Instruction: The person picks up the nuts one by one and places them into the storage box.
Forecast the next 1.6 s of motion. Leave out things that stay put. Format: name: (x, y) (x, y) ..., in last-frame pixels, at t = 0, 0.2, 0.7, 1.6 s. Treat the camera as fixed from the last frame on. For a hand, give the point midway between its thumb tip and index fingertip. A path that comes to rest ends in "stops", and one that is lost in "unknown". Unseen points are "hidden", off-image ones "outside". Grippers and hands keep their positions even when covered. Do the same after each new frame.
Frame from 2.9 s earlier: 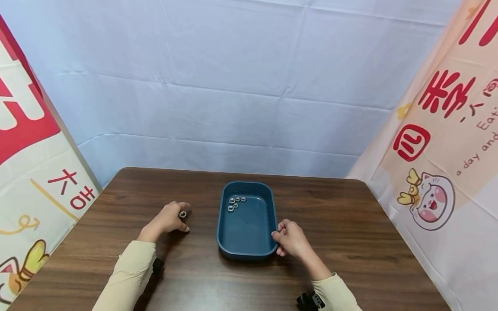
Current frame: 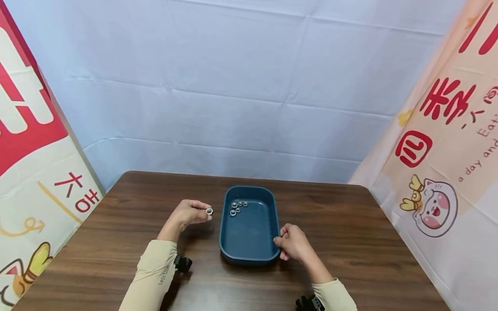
silver metal hex nut: (209, 211) (214, 209) (228, 202) (252, 192)
left hand: (216, 213) (220, 211) (235, 204) (259, 194)

